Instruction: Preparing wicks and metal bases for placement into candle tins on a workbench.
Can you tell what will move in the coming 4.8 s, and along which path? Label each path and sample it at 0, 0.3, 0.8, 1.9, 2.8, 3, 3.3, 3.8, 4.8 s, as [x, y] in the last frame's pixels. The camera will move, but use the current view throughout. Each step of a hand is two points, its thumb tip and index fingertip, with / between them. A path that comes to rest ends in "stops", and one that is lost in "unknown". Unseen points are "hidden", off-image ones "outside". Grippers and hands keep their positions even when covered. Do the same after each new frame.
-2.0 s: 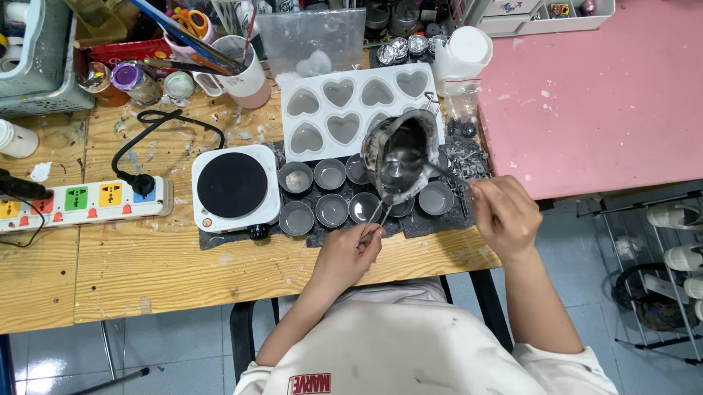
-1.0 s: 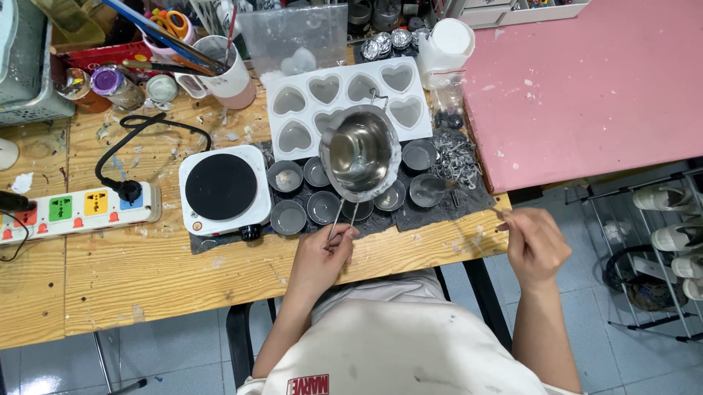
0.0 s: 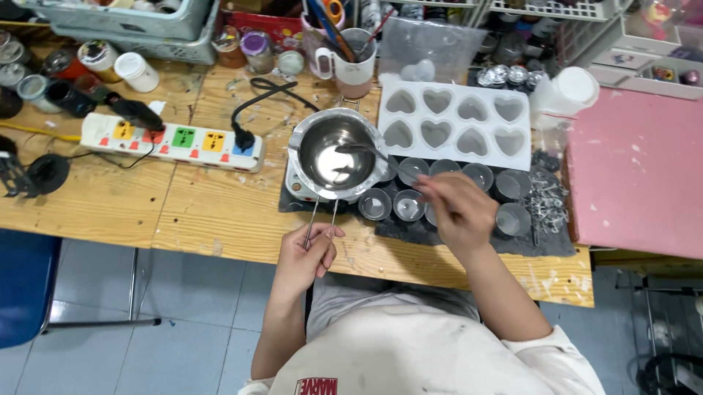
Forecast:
steel melting pot with wire handle: [337, 154] [320, 148] stops
metal spoon: [379, 156] [347, 160] [350, 163] [338, 166] stops
short wick with metal base: hidden hidden hidden hidden hidden hidden hidden [573, 180] [594, 189]
left hand: [330, 233]/[341, 235] [315, 221]/[326, 225] [279, 200]/[318, 212] [533, 218]/[539, 205] [540, 177]/[537, 180] [539, 178]/[537, 178] [540, 191]/[537, 183] [561, 197]/[563, 172] [596, 198]/[598, 185]
right hand: [426, 184]/[424, 178] [372, 189]/[366, 175] [365, 193]/[365, 163] [586, 223]/[592, 213] [566, 188]/[573, 186] [565, 191]/[572, 185] [567, 191]/[571, 189] [579, 186]/[582, 183] [595, 194]/[596, 195]

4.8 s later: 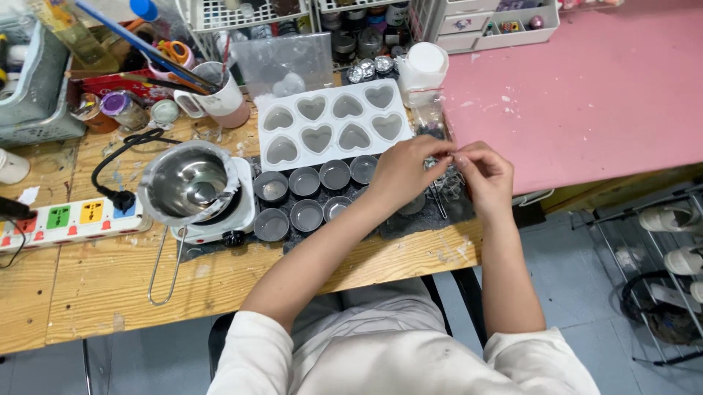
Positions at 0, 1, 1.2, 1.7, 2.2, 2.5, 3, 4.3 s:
short wick with metal base: [451, 156] [355, 231] [356, 230] [370, 197] [363, 172] stops
left hand: [449, 163]/[450, 151] [349, 240]/[350, 226] [349, 239]/[349, 225] [350, 238]/[337, 193] [341, 230]/[336, 209] [340, 228]/[336, 210] [341, 229]/[334, 207] [439, 187]/[443, 177]
right hand: [458, 159]/[459, 160] [368, 233]/[364, 223] [367, 234]/[364, 222] [379, 202]/[380, 192] [369, 175]/[368, 170] [370, 175]/[368, 171] [369, 175]/[368, 172] [455, 183]/[452, 166]

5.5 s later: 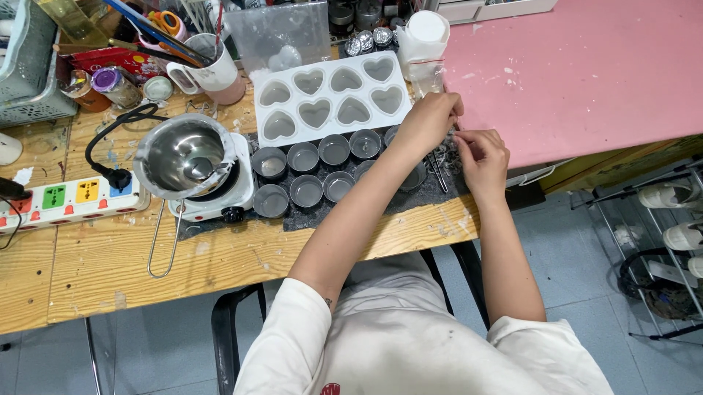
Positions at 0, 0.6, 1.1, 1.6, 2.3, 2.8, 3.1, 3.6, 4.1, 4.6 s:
short wick with metal base: hidden hidden [465, 134] [436, 155] [387, 145] [390, 142] [399, 143] [399, 142] [398, 141] hidden
left hand: [453, 118]/[458, 113] [443, 95]/[451, 94] [461, 129]/[465, 118] [429, 148]/[436, 128] [386, 153]/[384, 141] [385, 154]/[381, 142] [373, 152]/[372, 138] [373, 153]/[372, 145] [372, 154]/[372, 146] [405, 145]/[407, 137]
right hand: [457, 139]/[459, 134] [469, 144]/[469, 141] [462, 141]/[468, 131] [440, 158]/[440, 148] [394, 144]/[393, 138] [396, 146]/[399, 136] [404, 143]/[407, 136] [402, 145]/[405, 139] [403, 143]/[406, 134] [454, 146]/[447, 134]

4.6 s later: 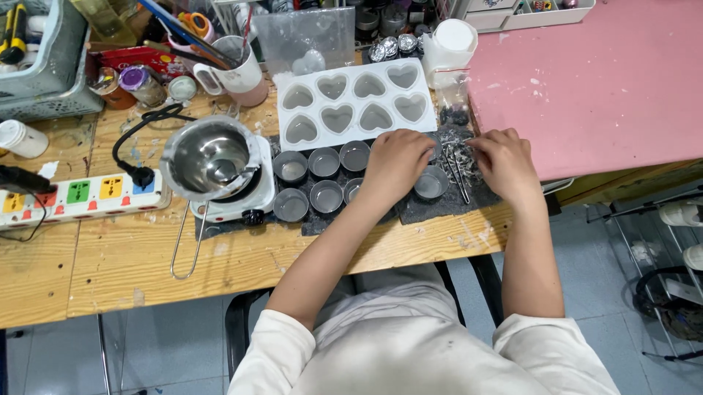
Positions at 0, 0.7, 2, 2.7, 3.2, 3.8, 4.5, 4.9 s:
short wick with metal base: hidden hidden [428, 162] [422, 162] [419, 172] [420, 175] stops
left hand: [429, 154]/[430, 147] [455, 140]/[456, 138] [424, 179]/[425, 166] [418, 187]/[420, 161] [421, 203]/[418, 166] [420, 202]/[418, 166] [425, 197]/[420, 161] [469, 194]/[470, 173]
right hand: [476, 156]/[470, 144] [467, 146]/[470, 140] [442, 176]/[442, 165] [442, 179]/[441, 164] [430, 184]/[428, 177] [432, 185]/[428, 176] [479, 160]/[480, 149] [486, 185]/[484, 164]

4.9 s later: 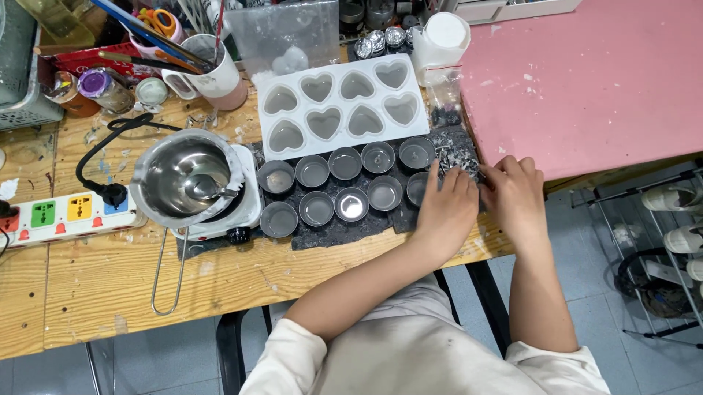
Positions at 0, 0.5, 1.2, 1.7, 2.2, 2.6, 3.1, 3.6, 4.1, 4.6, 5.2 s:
short wick with metal base: hidden hidden hidden [474, 173] [410, 206] [398, 222] [383, 198] stops
left hand: [467, 203]/[467, 180] [461, 192]/[458, 179] [467, 187]/[467, 179] [453, 175]/[457, 160] [402, 209]/[404, 193] [388, 234]/[389, 218] [387, 222]/[361, 192] stops
right hand: [484, 190]/[481, 168] [479, 190]/[479, 179] [478, 194]/[478, 176] [475, 184]/[480, 173] [422, 214]/[420, 203] [413, 225]/[414, 217] [391, 206]/[385, 196] [384, 201]/[382, 194] stops

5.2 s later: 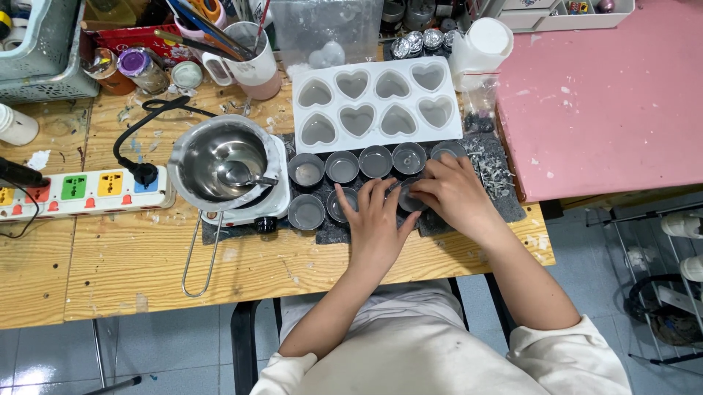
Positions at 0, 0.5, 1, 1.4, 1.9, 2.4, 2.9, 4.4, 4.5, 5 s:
short wick with metal base: hidden hidden hidden [513, 183] [502, 180] [475, 203] [422, 227] [377, 166] stops
left hand: [417, 217]/[395, 190] [445, 209]/[429, 173] [501, 233]/[501, 199] [500, 231]/[491, 207] [495, 195]/[494, 170] [468, 206]/[477, 189] [417, 235]/[421, 219] [366, 217]/[367, 193] stops
right hand: [416, 199]/[414, 191] [527, 178]/[528, 164] [504, 194]/[510, 186] [514, 185]/[520, 181] [512, 181]/[514, 172] [483, 206]/[487, 198] [434, 233]/[431, 221] [383, 170]/[380, 165] stops

